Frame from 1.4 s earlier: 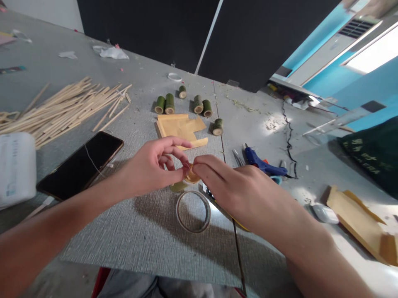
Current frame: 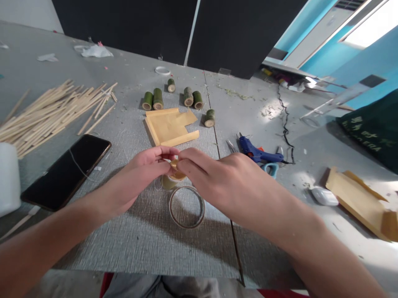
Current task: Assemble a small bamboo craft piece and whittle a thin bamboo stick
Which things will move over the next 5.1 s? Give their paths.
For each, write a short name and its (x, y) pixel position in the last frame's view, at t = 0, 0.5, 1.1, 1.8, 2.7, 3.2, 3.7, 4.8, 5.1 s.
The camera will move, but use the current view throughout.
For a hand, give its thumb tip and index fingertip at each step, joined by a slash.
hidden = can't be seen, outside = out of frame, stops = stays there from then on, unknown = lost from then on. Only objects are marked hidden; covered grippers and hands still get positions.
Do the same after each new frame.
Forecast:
left hand: (179, 163)/(183, 156) (178, 164)/(183, 156) (177, 164)/(181, 154) (159, 159)/(166, 158) (176, 165)/(189, 142) (175, 163)/(187, 143) (175, 162)/(187, 143) stops
right hand: (199, 169)/(184, 165) (199, 169)/(182, 165) (194, 173)/(181, 166) (185, 160)/(183, 164) (188, 163)/(180, 171) (187, 166)/(178, 172) (188, 163)/(179, 170) (187, 163)/(181, 174) (187, 162)/(179, 173)

